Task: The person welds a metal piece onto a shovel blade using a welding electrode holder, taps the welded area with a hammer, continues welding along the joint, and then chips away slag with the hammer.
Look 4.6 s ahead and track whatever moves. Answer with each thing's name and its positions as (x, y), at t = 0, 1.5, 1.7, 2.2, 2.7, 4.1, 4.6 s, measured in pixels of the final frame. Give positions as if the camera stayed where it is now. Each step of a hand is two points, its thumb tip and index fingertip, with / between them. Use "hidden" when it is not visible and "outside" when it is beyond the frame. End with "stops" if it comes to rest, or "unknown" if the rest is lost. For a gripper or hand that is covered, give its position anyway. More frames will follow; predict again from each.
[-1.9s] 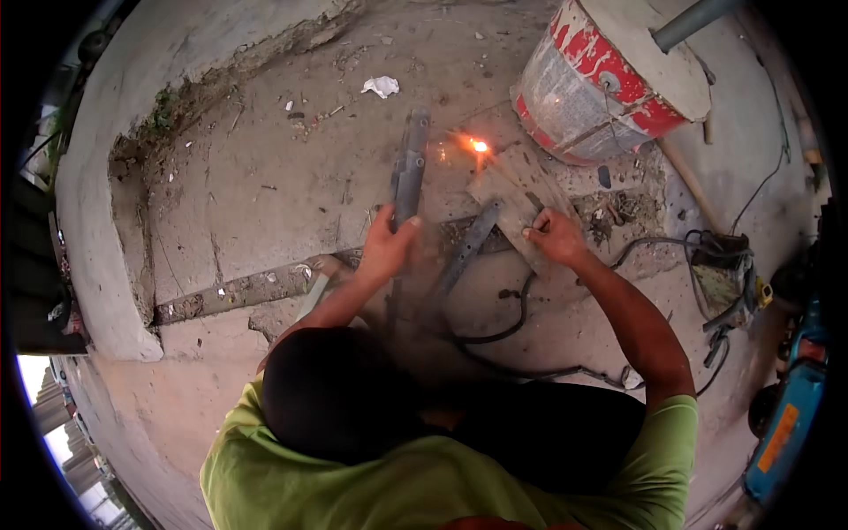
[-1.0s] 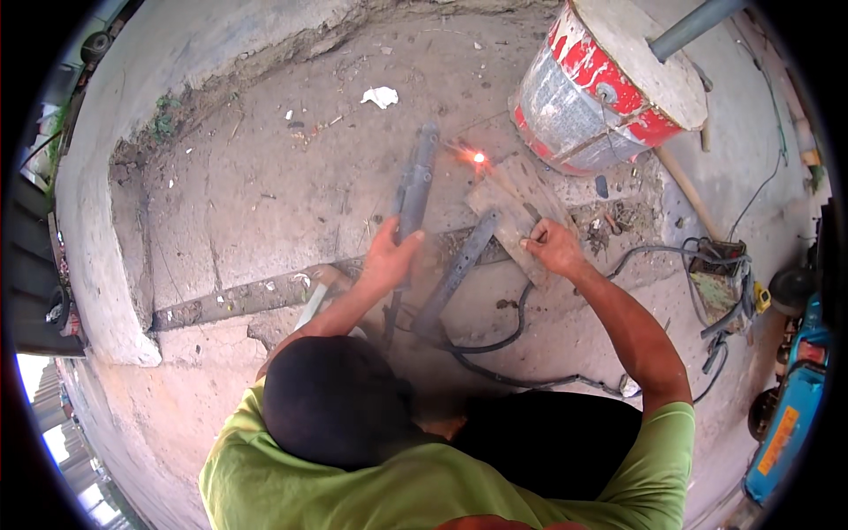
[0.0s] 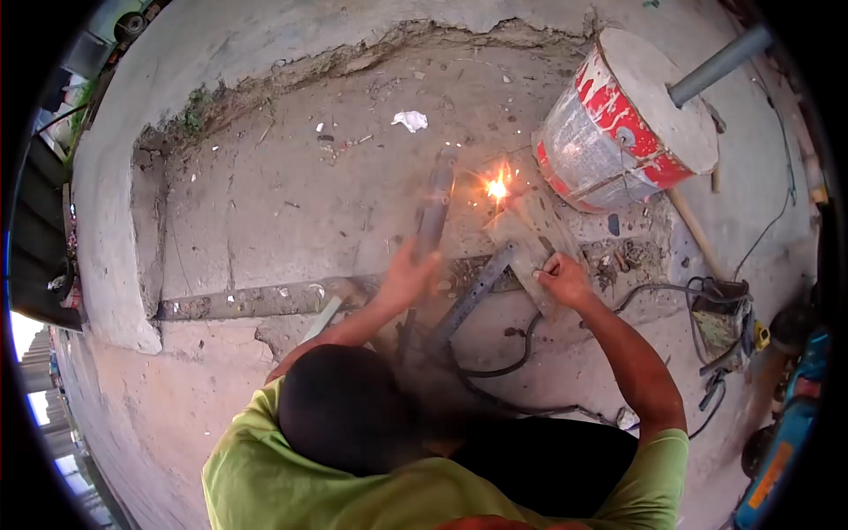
left hand: (435, 254)/(430, 253) (442, 243)/(431, 233) (442, 241)/(432, 232) (444, 246)/(434, 233) (434, 242)/(426, 240) (442, 243)/(431, 234) (444, 248)/(424, 217)

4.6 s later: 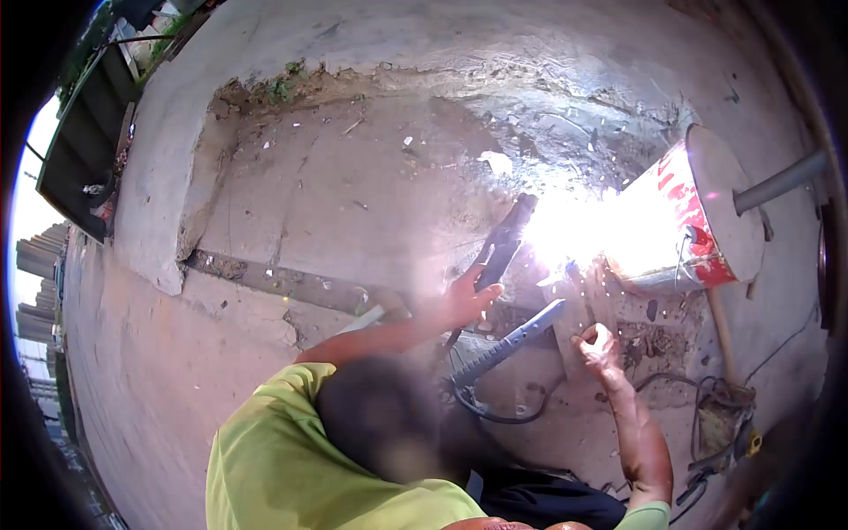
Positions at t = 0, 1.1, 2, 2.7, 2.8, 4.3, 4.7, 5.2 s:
dark grey welding electrode holder: (502, 248) (439, 253) (432, 259) (411, 253) (412, 254) (371, 269) (359, 264) (345, 269)
rusty shovel blade: (583, 315) (580, 304) (578, 304) (593, 333) (593, 337) (533, 386) stops
grey ground clamp with cable: (511, 343) (511, 343) (511, 343) (670, 249) (666, 253) (589, 302) (597, 305) (589, 305)
left hand: (496, 291)/(485, 256) (440, 287)/(437, 285) (434, 291)/(428, 293) (414, 285)/(409, 290) (414, 285)/(409, 290) (374, 283)/(373, 287) (360, 284)/(359, 286) (366, 318)/(362, 295)
right hand: (576, 340)/(588, 341) (560, 357)/(577, 343) (560, 354)/(576, 325) (615, 338)/(619, 307) (618, 340)/(622, 310) (576, 366)/(581, 375) stops

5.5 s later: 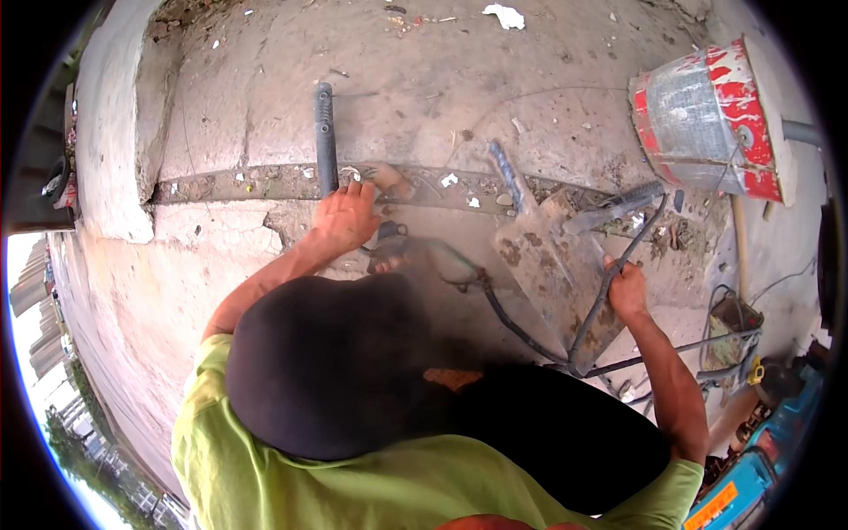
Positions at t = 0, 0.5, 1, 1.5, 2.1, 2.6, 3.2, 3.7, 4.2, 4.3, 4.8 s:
rusty shovel blade: (559, 269) (557, 264) (555, 260) (555, 258) (555, 257) (557, 256) (553, 256) (555, 256) (551, 245) stops
claw hammer with pale handle: (371, 193) (388, 213) (476, 185) (488, 198) (496, 173) (510, 176) (499, 191) (492, 206) (509, 189) (507, 188) (485, 206)
left hand: (374, 218)/(367, 193) (390, 208)/(384, 187) (479, 166)/(475, 163) (463, 181)/(456, 178) (464, 167)/(449, 153) (466, 169)/(456, 153) (463, 187)/(451, 172) (461, 196)/(452, 180) (472, 186)/(461, 170) (473, 185)/(461, 170) (461, 201)/(453, 187)
right hand: (608, 258)/(610, 272) (606, 250)/(611, 262) (605, 248)/(610, 260) (603, 248)/(607, 260) (606, 246)/(611, 258) (606, 244)/(612, 255) (603, 245)/(607, 255) (603, 245)/(607, 256) (602, 234)/(607, 247) stops

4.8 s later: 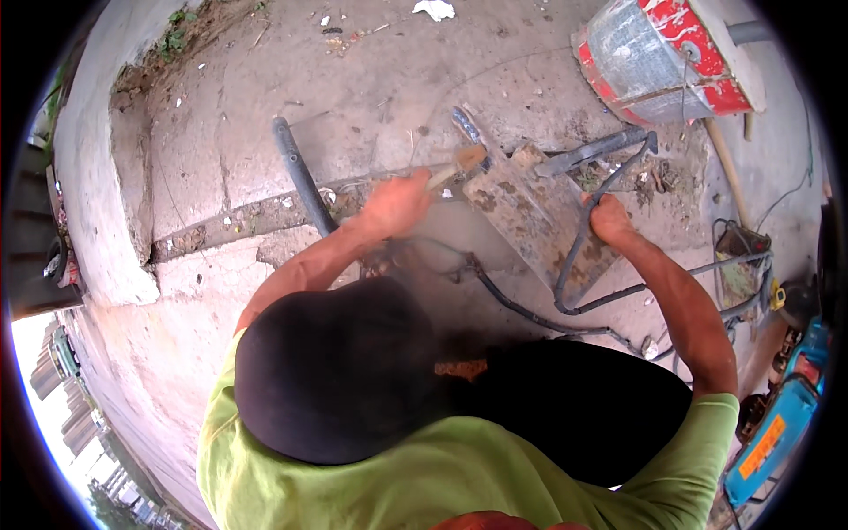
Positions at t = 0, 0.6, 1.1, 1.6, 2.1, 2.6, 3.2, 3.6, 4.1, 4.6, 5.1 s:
rusty shovel blade: (537, 215) (555, 208) (557, 204) (557, 205) (556, 203) (558, 204) (556, 204) (556, 206) (554, 209) stops
claw hammer with pale handle: (425, 185) (422, 165) (427, 167) (424, 169) (432, 171) (426, 174) (425, 173) (421, 166) (422, 149) (421, 144) (409, 127)
left hand: (430, 194)/(421, 183) (432, 176)/(419, 168) (435, 173)/(422, 166) (436, 179)/(421, 174) (437, 181)/(423, 174) (430, 188)/(419, 177) (432, 184)/(419, 176) (431, 177)/(417, 170) (430, 158)/(416, 152) (425, 150)/(413, 140) (422, 138)/(408, 133)
right hand: (584, 196)/(594, 205) (590, 186)/(597, 195) stops

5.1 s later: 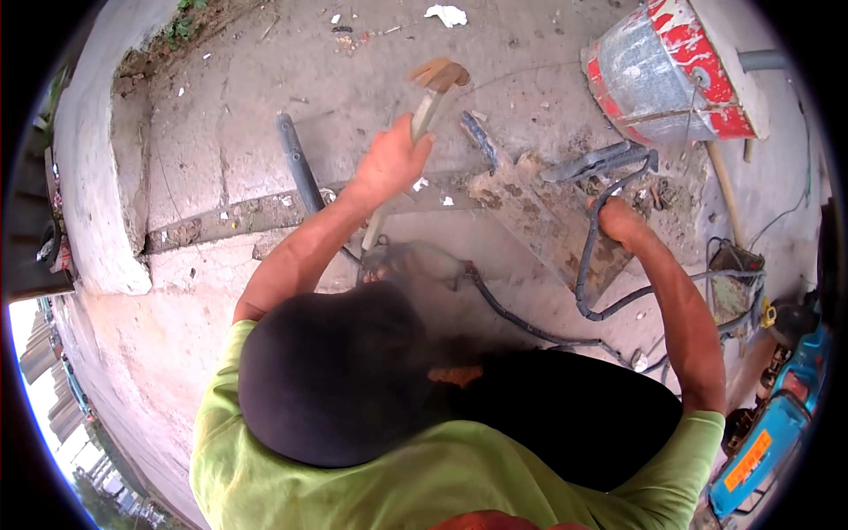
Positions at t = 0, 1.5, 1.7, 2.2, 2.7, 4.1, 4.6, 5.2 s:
rusty shovel blade: (549, 221) (546, 221) (547, 223) (548, 221) (546, 223) (559, 219) (564, 218) (570, 189)
claw hammer with pale handle: (415, 132) (424, 167) (427, 162) (432, 147) (429, 157) (440, 179) (432, 173) (397, 172)
left hand: (427, 145)/(413, 139) (434, 175)/(421, 166) (435, 174)/(423, 164) (435, 167)/(423, 155) (434, 166)/(421, 153) (445, 193)/(432, 185) (438, 187)/(427, 180) (412, 186)/(405, 184)

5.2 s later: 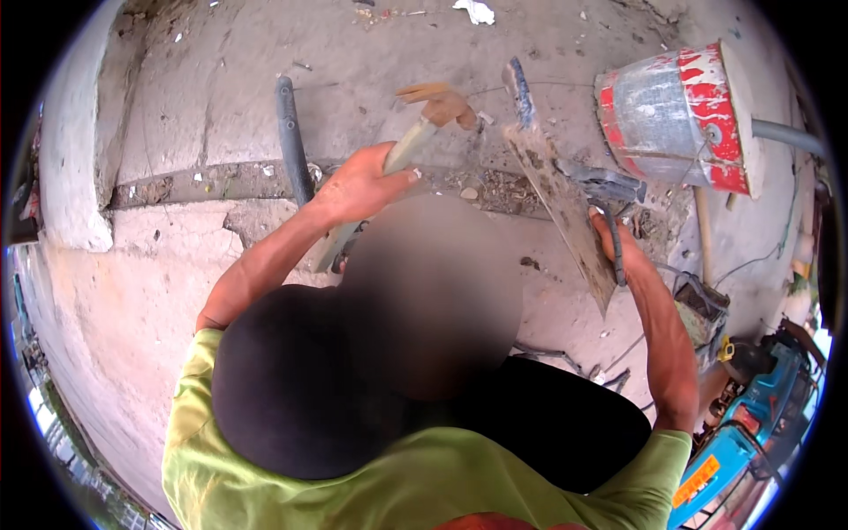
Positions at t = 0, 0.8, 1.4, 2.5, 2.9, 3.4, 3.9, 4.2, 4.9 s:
dark grey welding electrode holder: (292, 142) (292, 142) (292, 142) (292, 142) (292, 142) (292, 142) (297, 146) (292, 146) (381, 159)
rusty shovel blade: (560, 205) (579, 253) (548, 248) (524, 260) (520, 264) (534, 264) (501, 240) (501, 241) (517, 235)
grey ground clamp with cable: (604, 183) (602, 214) (585, 213) (576, 213) (574, 212) (581, 215) (563, 202) stops
claw hammer with pale handle: (396, 159) (484, 186) (453, 145) (462, 162) (396, 173) (412, 225) (390, 241) stops
left hand: (414, 178)/(405, 174) (478, 200)/(475, 182) (473, 171)/(463, 151) (454, 171)/(445, 154) (405, 187)/(393, 180) (398, 230)/(393, 210) (306, 163)/(281, 158) (307, 171)/(301, 172) (381, 205)/(375, 188)
right hand: (591, 211)/(593, 219) (589, 258)/(578, 267) (570, 261)/(565, 278) (561, 265)/(556, 283) (557, 268)/(554, 286) (566, 271)/(560, 288) (539, 239)/(534, 262) (540, 240)/(538, 262) (549, 236)/(549, 250)

